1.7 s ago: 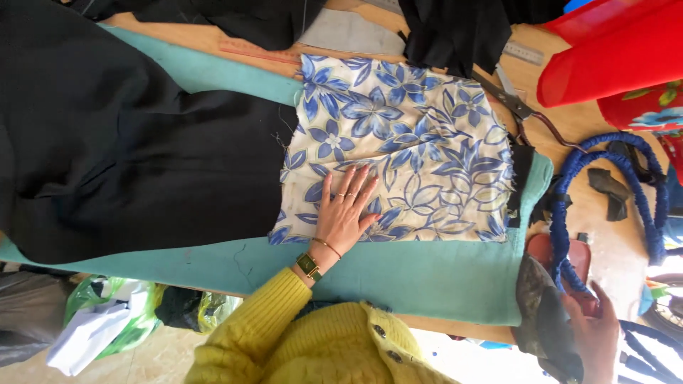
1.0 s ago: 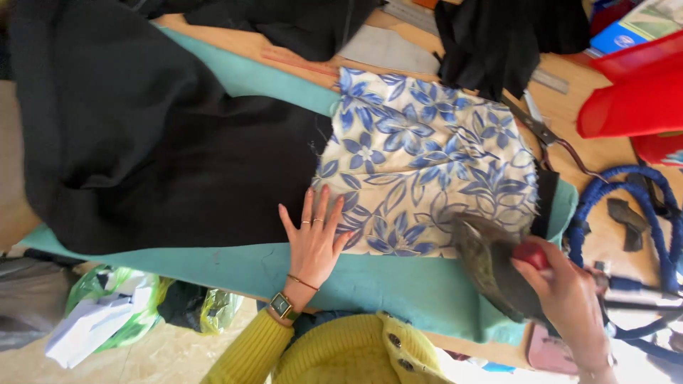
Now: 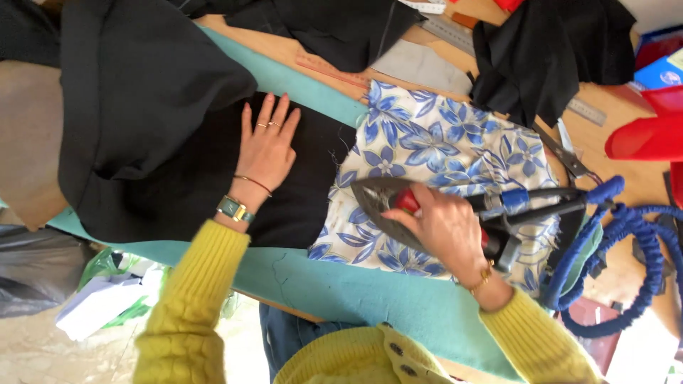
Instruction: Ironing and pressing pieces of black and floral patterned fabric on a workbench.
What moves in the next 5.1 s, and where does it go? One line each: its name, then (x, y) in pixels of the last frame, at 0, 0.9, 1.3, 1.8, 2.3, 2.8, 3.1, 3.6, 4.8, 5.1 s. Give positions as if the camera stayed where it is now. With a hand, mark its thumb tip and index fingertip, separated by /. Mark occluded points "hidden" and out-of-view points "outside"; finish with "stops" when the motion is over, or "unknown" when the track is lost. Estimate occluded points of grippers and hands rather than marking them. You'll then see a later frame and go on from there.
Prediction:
steam iron with red handle: (425, 215) (423, 209) (452, 225) (492, 256) (406, 216) (417, 222) (413, 230) (432, 218) (451, 213) (453, 235)
left hand: (291, 147)/(301, 111) (378, 302)/(389, 277) (378, 297)/(388, 272) (375, 300)/(387, 277) (369, 306)/(379, 286) (344, 288)/(338, 256) (332, 291)/(318, 256) (373, 284)/(379, 259) (378, 267)/(384, 260) (377, 266)/(383, 262)
right hand: (384, 222)/(415, 203) (376, 194)/(411, 176) (413, 207)/(444, 197) (458, 248)/(485, 238) (366, 204)/(403, 192) (382, 208)/(416, 199) (378, 224)/(413, 212) (394, 196)/(430, 188) (406, 206)/(438, 193) (410, 234)/(439, 223)

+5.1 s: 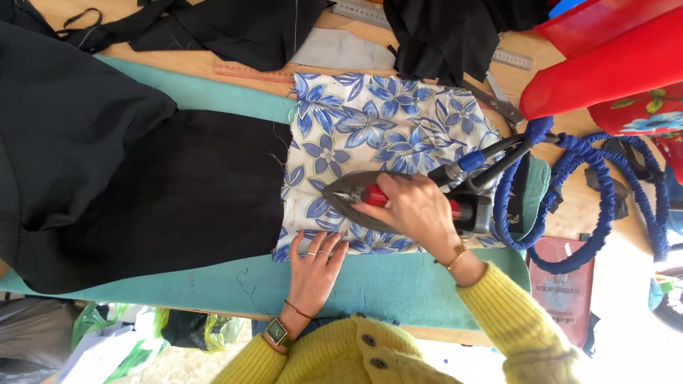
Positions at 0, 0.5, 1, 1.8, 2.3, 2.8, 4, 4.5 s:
steam iron with red handle: (397, 203) (468, 245) (618, 340) (573, 314) (581, 320) stops
blue and white floral cloth: (386, 149) (397, 163) (412, 139) (374, 54) stops
black trousers: (133, 187) (133, 187) (133, 187) (133, 187) (133, 187) (133, 187) (252, 185) (232, 175)
left hand: (340, 251)/(346, 246) (340, 250)/(344, 245) (371, 94)/(372, 101) (319, 197)/(315, 161) (279, 189)/(268, 155) (279, 189)/(270, 156) (115, 268)/(119, 268) (47, 232)/(37, 235)
right hand: (357, 212)/(384, 195) (456, 237)/(460, 223) (647, 303)/(622, 316) (622, 286)/(600, 299) (532, 195)/(536, 199) (511, 181)/(525, 192) (526, 219)/(526, 212) (512, 219)/(512, 229)

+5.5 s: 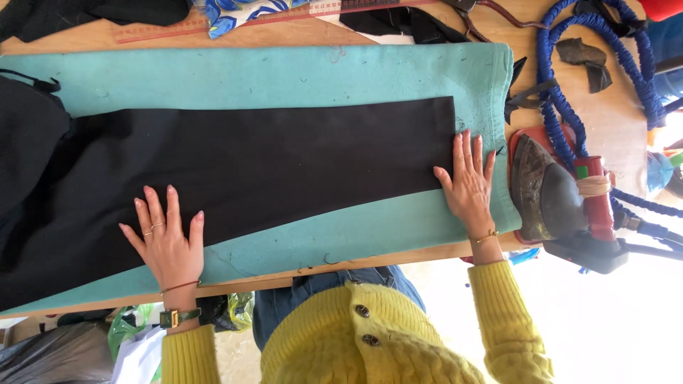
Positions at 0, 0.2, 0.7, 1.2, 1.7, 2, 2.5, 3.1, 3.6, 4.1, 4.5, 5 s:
steam iron with red handle: (566, 203) (566, 203) (566, 203) (566, 203) (560, 221) (453, 223) (426, 208) (429, 196) (426, 192) (474, 174) (361, 167) (511, 186)
left hand: (200, 215)/(173, 188) (203, 217)/(175, 190) (294, 200)/(278, 167) (292, 200)/(273, 167) (245, 215)/(223, 186) (246, 214)/(224, 187) (246, 214)/(228, 188) (245, 214)/(226, 187) stops
right hand: (434, 168)/(457, 136) (448, 180)/(474, 147) (321, 250)/(315, 201) (557, 182)/(600, 161) (579, 203)/(588, 215) (437, 232)/(465, 215) (409, 215)/(433, 199) (416, 211)/(441, 191) (412, 205)/(436, 186) (462, 173)/(488, 158) (341, 178)/(367, 156) (498, 184)/(527, 167)

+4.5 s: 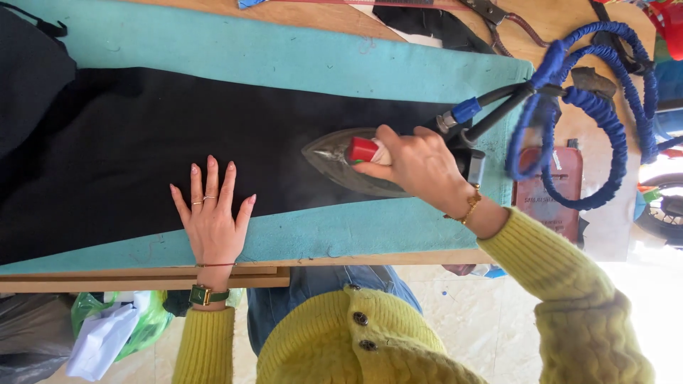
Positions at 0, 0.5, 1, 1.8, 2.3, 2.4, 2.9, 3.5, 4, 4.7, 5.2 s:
steam iron with red handle: (384, 160) (531, 196) (635, 227) (528, 266) stops
black trousers: (203, 147) (203, 147) (203, 147) (203, 147) (203, 147) (203, 147) (203, 147) (151, 131) (168, 143) (257, 145) (258, 147)
left hand: (252, 195)/(234, 164) (254, 194)/(234, 164) (255, 195)/(233, 163) (254, 196)/(231, 162) (248, 179)/(227, 142) (247, 178)/(228, 142) (200, 188)/(184, 168) outside (199, 269)/(176, 262) (160, 184)/(124, 161) (119, 178)/(96, 143)
right hand: (362, 169)/(391, 150) (509, 195)/(537, 183) (628, 203)/(649, 218) (573, 168)/(608, 147) (316, 188)/(323, 140) (371, 173)/(383, 131) (458, 160)/(486, 136) (311, 169)/(316, 128) (197, 235)/(142, 227) (353, 220)/(343, 207) (341, 235)/(332, 227)

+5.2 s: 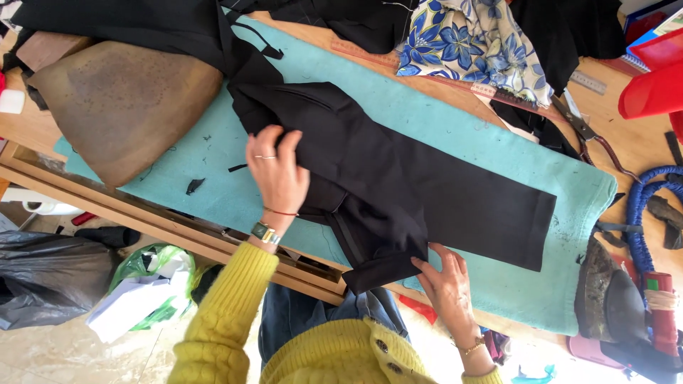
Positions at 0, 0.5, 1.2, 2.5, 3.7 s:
black trousers: (363, 176) (354, 168) (374, 177) (364, 180) (426, 91)
left hand: (290, 162)/(295, 133) (225, 161)/(236, 126) (329, 86)/(305, 77) (381, 101)/(378, 117) outside
right hand: (423, 268)/(417, 259) (499, 243)/(509, 246) (523, 186)/(533, 166) (388, 128)/(375, 101) outside

